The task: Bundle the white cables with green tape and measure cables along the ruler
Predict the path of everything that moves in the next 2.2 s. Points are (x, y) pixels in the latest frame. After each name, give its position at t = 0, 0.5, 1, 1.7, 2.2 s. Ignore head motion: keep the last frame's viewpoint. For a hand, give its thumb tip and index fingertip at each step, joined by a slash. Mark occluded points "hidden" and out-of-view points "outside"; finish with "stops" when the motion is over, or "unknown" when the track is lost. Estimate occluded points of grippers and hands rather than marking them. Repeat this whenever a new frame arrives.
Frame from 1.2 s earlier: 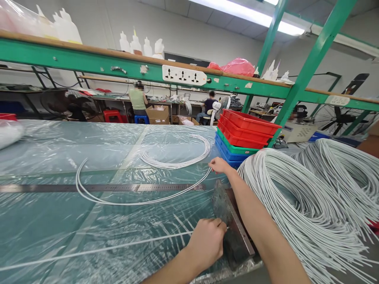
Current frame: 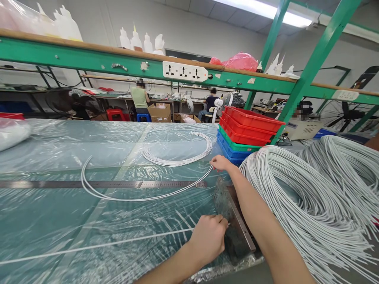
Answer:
long single white cable: (110, 244) (108, 244) (105, 248) (108, 227) (20, 266)
left hand: (222, 229)/(222, 232) (222, 230)/(222, 232) (220, 231)/(223, 233) (201, 162)/(199, 157) (201, 167)/(199, 160)
right hand: (211, 163)/(212, 168) (211, 164)/(212, 168) (211, 165)/(212, 169) (197, 162)/(195, 164) (198, 166)/(198, 170)

